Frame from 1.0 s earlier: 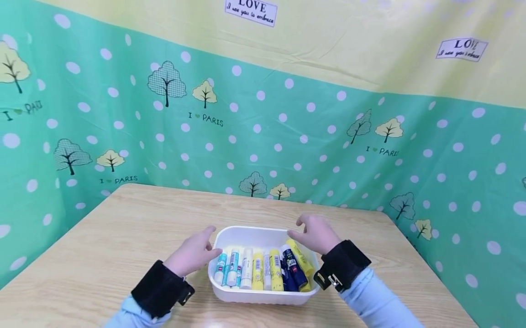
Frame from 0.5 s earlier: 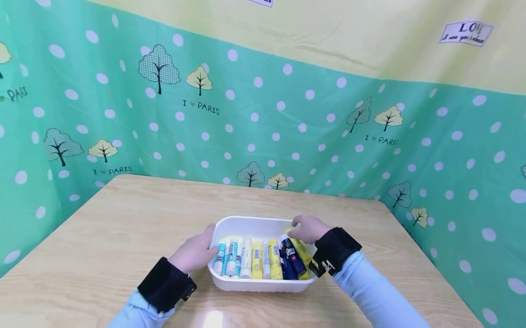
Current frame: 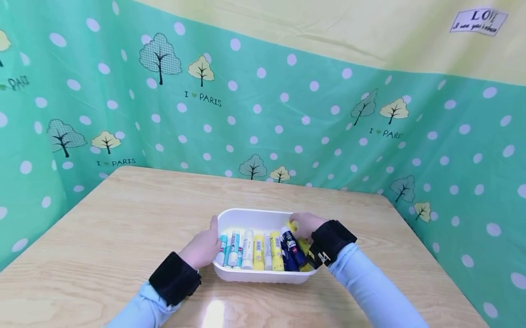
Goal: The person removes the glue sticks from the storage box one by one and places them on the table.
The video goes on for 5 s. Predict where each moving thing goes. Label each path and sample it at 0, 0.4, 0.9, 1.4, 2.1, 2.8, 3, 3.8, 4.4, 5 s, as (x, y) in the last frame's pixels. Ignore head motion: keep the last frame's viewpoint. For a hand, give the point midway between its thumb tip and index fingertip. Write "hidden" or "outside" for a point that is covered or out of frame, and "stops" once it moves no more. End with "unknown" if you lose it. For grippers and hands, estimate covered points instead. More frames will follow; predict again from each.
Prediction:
yellow glue stick: (302, 241) (298, 241) (298, 243) (301, 231) (333, 244) (323, 251) stops
right hand: (288, 232) (287, 235) (286, 235) (290, 224) (328, 233) (317, 241) stops

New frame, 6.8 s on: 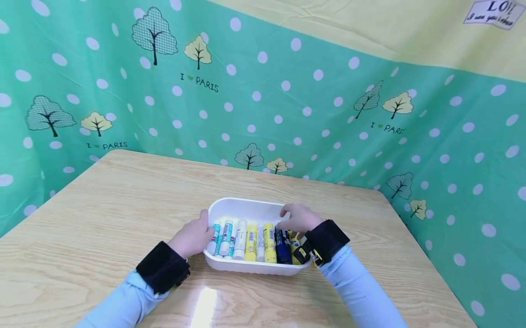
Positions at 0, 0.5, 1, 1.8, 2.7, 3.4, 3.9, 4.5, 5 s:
navy glue stick with white end: (282, 244) (282, 242) (282, 242) (281, 236) (279, 231) (283, 223) (294, 217) (322, 225) (330, 235)
right hand: (275, 225) (273, 230) (274, 230) (273, 221) (270, 216) (273, 209) (289, 200) (315, 208) (326, 223)

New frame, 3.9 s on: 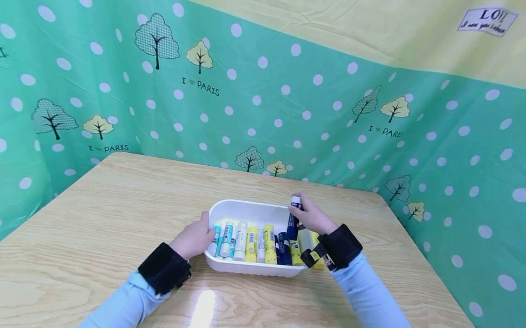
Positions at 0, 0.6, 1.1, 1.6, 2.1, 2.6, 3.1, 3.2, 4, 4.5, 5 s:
navy glue stick with white end: (293, 219) (321, 227) (330, 237) (329, 243) (326, 246) stops
right hand: (289, 202) (315, 210) (325, 225) (324, 231) (321, 234) (319, 238) (319, 237) (319, 237) (320, 236) (320, 235) (323, 225)

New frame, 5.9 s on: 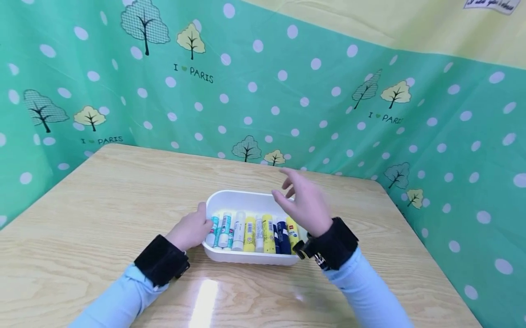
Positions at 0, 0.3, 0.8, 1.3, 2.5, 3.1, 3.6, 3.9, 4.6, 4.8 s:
yellow glue stick with barcode: (269, 234) (269, 234) (269, 234) (268, 234) (273, 224) (271, 225) (272, 223) (272, 218) (310, 214) (322, 218)
right hand: (274, 180) (259, 178) (257, 212) (258, 226) (258, 213) (259, 218) (257, 216) (262, 214) (303, 211) (315, 213)

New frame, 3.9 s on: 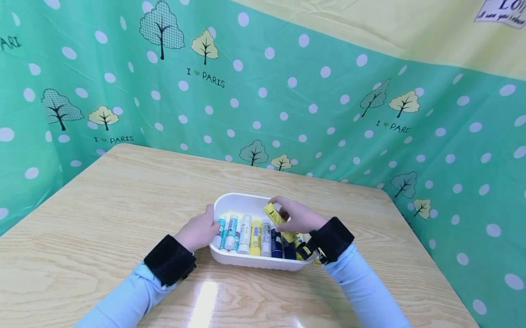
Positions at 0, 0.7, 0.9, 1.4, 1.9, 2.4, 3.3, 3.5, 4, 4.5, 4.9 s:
yellow glue stick with barcode: (279, 221) (317, 220) (330, 225) (347, 233) (346, 240) (345, 243) (343, 247) stops
right hand: (268, 217) (310, 215) (322, 218) (340, 222) (337, 229) (337, 233) stops

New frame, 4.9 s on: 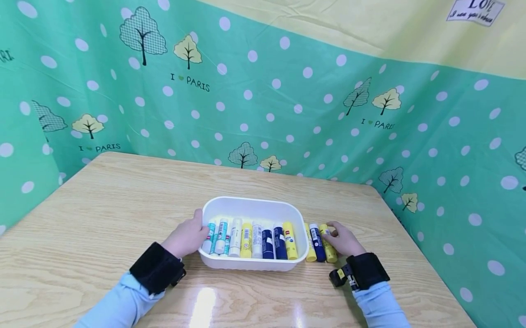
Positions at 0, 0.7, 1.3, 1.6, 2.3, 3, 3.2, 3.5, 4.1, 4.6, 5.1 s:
yellow glue stick with barcode: (328, 243) (327, 243) (320, 236) stops
right hand: (324, 232) (324, 230) (327, 219) (322, 207) (267, 183) (252, 214) (254, 219) (257, 223) (259, 232) stops

